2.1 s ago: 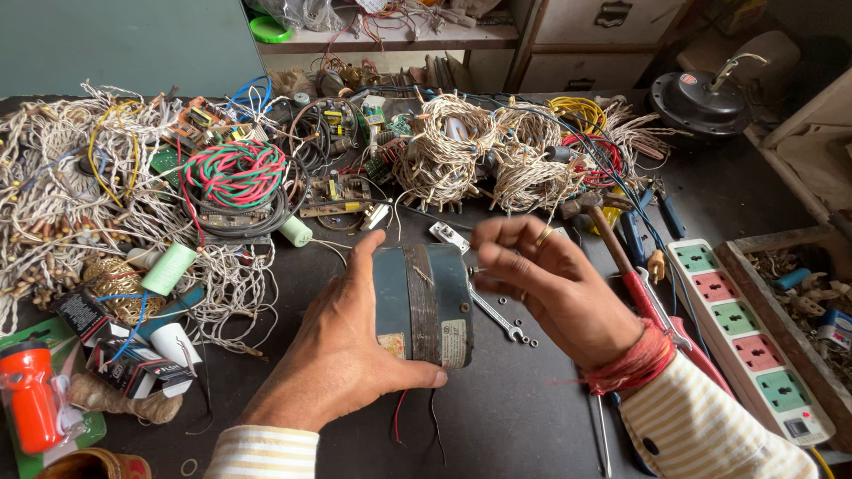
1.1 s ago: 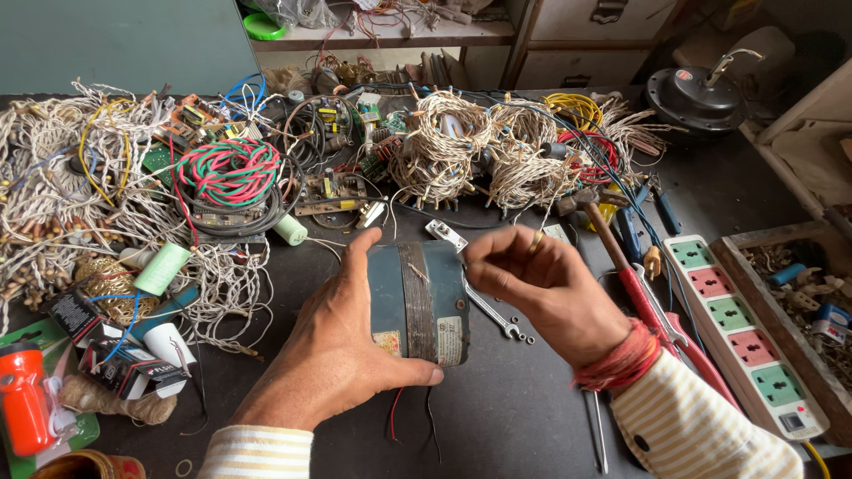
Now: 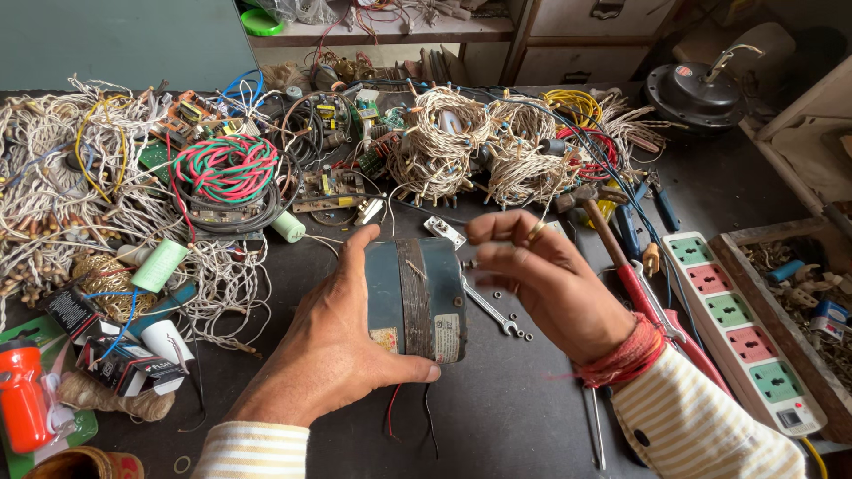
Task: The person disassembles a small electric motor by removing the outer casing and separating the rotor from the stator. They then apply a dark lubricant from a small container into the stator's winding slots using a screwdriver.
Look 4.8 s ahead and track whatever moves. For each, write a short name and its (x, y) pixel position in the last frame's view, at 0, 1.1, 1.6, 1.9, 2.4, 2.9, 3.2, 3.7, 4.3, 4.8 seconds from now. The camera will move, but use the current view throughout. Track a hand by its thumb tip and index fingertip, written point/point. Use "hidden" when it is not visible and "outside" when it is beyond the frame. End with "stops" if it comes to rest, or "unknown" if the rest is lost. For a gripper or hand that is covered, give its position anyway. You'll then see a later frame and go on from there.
right hand: (504, 250)/(483, 236) (477, 262)/(469, 272) (489, 273)/(478, 259) (489, 270)/(480, 254) (487, 262)/(470, 259) (484, 256)/(470, 264) (482, 259)/(469, 261) (495, 271)/(480, 253) (484, 280)/(476, 265) (490, 273)/(477, 256)

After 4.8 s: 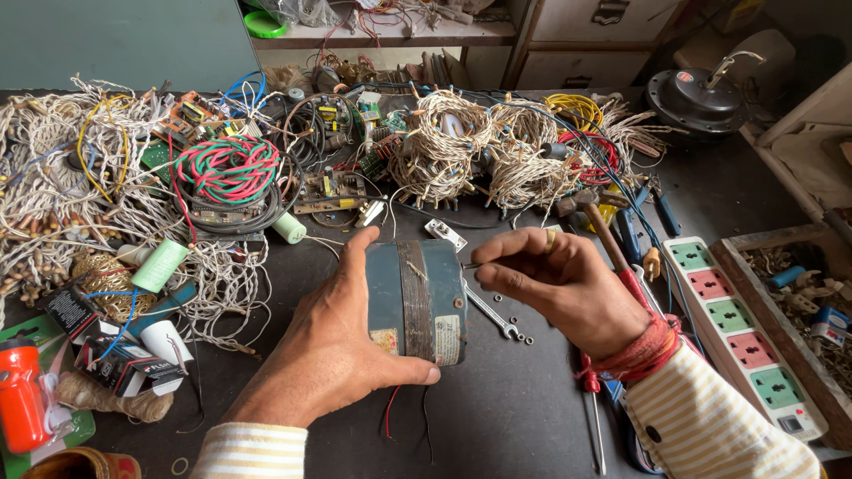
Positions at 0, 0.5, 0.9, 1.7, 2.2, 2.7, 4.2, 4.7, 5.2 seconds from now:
long thin metal bolt: (470, 266) (470, 266) (472, 266) hidden hidden hidden (482, 275) (471, 281) (363, 275)
left hand: (441, 374)/(372, 219) (440, 376)/(369, 219) (442, 375)/(371, 220) (430, 383)/(378, 222) (432, 382)/(377, 220) (431, 383)/(379, 225) (433, 356)/(359, 230) (350, 299)/(362, 285) (351, 281)/(350, 282)
right hand: (496, 276)/(483, 258) (498, 277)/(484, 257) (501, 256)/(477, 250) (480, 270)/(470, 278) (483, 271)/(470, 276) (487, 265)/(472, 277) (517, 264)/(506, 271) (491, 280)/(476, 291) (441, 337)/(433, 251)

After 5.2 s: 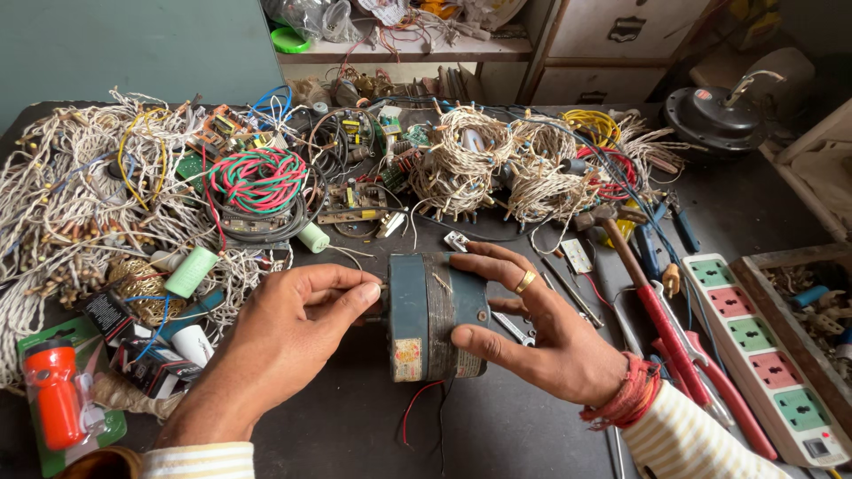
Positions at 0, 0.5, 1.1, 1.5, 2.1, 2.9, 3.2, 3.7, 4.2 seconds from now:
blue electric motor body: (447, 314) (444, 315) (447, 317) (445, 312) (444, 307) (427, 292) (427, 295) (430, 291) (431, 289)
blue round motor end cover: (407, 315) (403, 316) (408, 318) (408, 314) (407, 318) (465, 297) stops
red-handled pliers: (692, 366) (692, 366) (692, 366) (692, 366) (692, 366) (692, 366) (692, 366) (706, 377) (698, 352)
long thin metal bolt: (385, 283) (380, 291) (386, 295) hidden hidden (494, 278) stops
left hand: (375, 289)/(373, 290) (372, 293)/(366, 305) (375, 300)/(371, 299) (379, 283)/(369, 291) (375, 287)/(354, 337) (454, 349)/(414, 226) (486, 360)/(408, 223) (488, 354)/(417, 225) (485, 350)/(417, 225)
right hand: (463, 345)/(455, 261) (462, 345)/(451, 266) (562, 222)/(569, 207) (451, 365)/(463, 241) (464, 361)/(468, 247) (536, 284)/(534, 284) (671, 296)/(687, 295) (686, 397)/(697, 334) (701, 379)/(721, 338)

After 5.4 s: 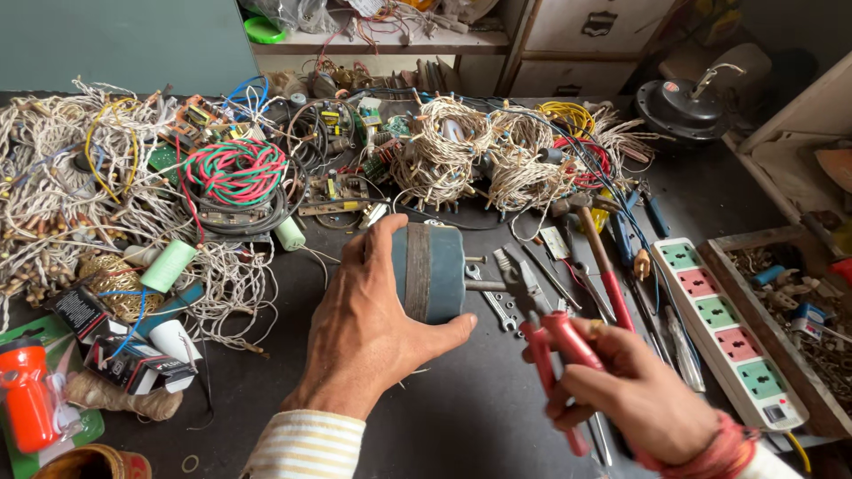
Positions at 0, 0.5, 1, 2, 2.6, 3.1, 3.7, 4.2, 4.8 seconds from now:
blue electric motor body: (414, 271) (415, 273) (408, 264) (385, 236) (389, 231) (384, 230) (375, 223) stops
blue round motor end cover: (447, 275) (447, 280) (435, 281) (409, 254) (416, 252) (413, 248) (404, 240) stops
red-handled pliers: (546, 333) (529, 338) (532, 362) (488, 318) (488, 323) (547, 373) (704, 315) (690, 326) (619, 290)
long thin metal bolt: (475, 259) (475, 266) (462, 289) (421, 262) (425, 264) (456, 282) hidden hidden (657, 277)
left hand: (468, 325)/(401, 211) (462, 332)/(406, 214) (435, 327)/(425, 224) (406, 298)/(395, 189) (408, 301)/(402, 195) (407, 296)/(392, 190) (408, 282)/(378, 176) (403, 280)/(370, 179) (403, 284)/(370, 176)
right hand: (564, 378)/(540, 336) (544, 380)/(530, 355) (573, 383)/(554, 375) (491, 349)/(496, 342) (494, 358)/(481, 345) (593, 419)/(533, 402) (673, 335)/(686, 314) (671, 345)/(672, 342) (624, 282)/(639, 255)

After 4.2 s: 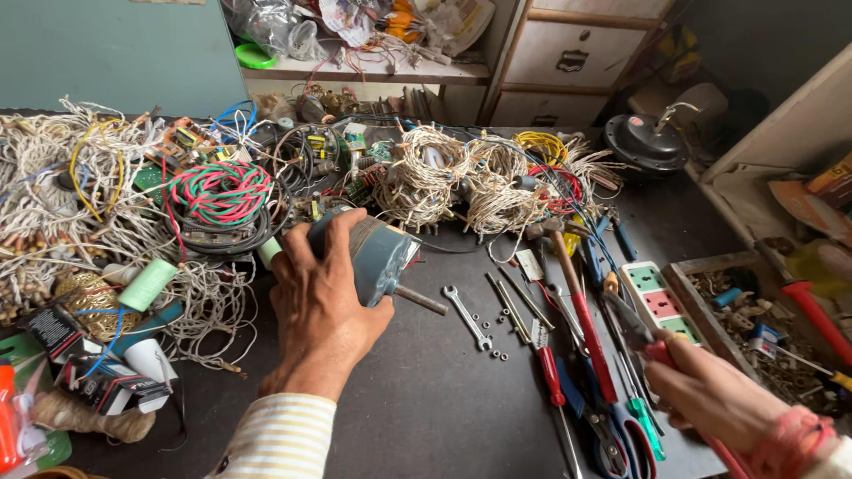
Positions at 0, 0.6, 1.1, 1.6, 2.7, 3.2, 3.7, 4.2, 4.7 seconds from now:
blue electric motor body: (357, 249) (361, 252) (356, 258) (363, 291) (386, 328) (382, 314) (378, 315) (400, 303) (434, 299)
blue round motor end cover: (382, 266) (386, 268) (382, 271) (397, 289) (389, 304) (382, 294) (373, 289) (362, 283) (396, 282)
red-handled pliers: (655, 349) (592, 317) stops
left hand: (386, 302)/(357, 207) (386, 307)/(356, 204) (387, 304)/(353, 207) (391, 273)/(348, 234) (388, 291)/(358, 239) (408, 347)/(342, 237) (407, 335)/(324, 242) (385, 280)/(363, 272) (404, 268)/(411, 268)
right hand: (642, 367)/(644, 364) (597, 306)/(610, 281) (439, 305)/(432, 304) (458, 281)/(451, 268) (456, 253)/(438, 263) (451, 292)/(429, 284) (387, 375)/(409, 266) (410, 332)/(460, 242) (416, 328)/(444, 251)

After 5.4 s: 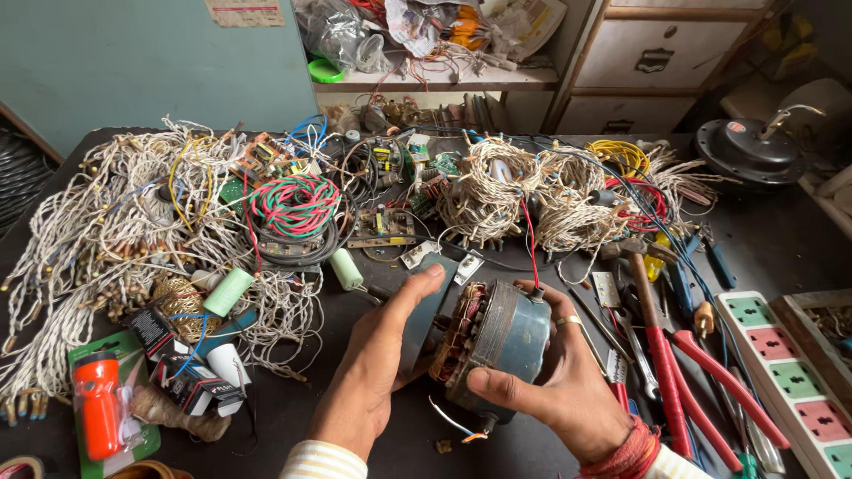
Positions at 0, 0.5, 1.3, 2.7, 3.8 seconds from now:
blue electric motor body: (499, 346) (503, 347) (501, 345) (500, 372) (538, 380)
blue round motor end cover: (426, 309) (413, 311) (412, 316) (461, 288) (511, 324)
left hand: (424, 278)/(440, 280) (412, 270)/(424, 274) (408, 266)/(412, 279) (510, 317)/(424, 252) (559, 386)/(470, 252)
right hand: (483, 381)/(523, 290) (487, 386)/(519, 289) (475, 403)/(518, 284) (496, 432)/(527, 304) (500, 434)/(485, 347)

